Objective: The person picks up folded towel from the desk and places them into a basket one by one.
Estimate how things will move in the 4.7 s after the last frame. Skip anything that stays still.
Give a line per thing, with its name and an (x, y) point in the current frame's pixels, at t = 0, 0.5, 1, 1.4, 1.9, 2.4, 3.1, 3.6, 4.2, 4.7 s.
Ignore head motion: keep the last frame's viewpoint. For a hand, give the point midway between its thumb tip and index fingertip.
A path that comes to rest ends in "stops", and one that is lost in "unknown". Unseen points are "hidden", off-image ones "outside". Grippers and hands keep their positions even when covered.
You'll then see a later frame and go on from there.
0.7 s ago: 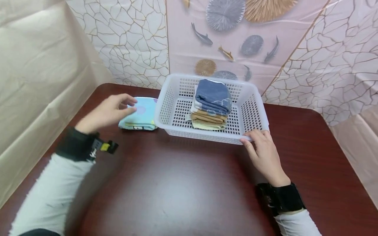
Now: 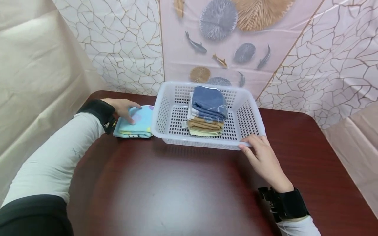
light blue folded towel with purple dots: (135, 122) (136, 132) (139, 159) (148, 169) (181, 177) (208, 182) (206, 179) (206, 179) (199, 180) (202, 183)
left hand: (143, 115) (142, 128) (144, 153) (155, 163) (186, 169) (213, 173) (181, 169) (190, 175) (196, 175) (198, 178)
right hand: (243, 145) (242, 145) (242, 144) (242, 145) (241, 145) (243, 143) (245, 175) (227, 179) (211, 184) (215, 188)

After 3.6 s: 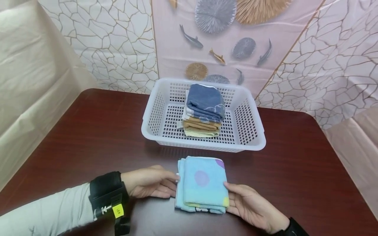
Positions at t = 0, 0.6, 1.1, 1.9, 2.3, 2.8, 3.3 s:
light blue folded towel with purple dots: (202, 184) (195, 185) (197, 189) (211, 179) (223, 142) (226, 86) (214, 84)
left hand: (184, 181) (191, 179) (193, 183) (206, 171) (215, 136) (219, 83) (210, 82)
right hand: (224, 184) (207, 189) (211, 195) (236, 187) (247, 152) (244, 94) (229, 87)

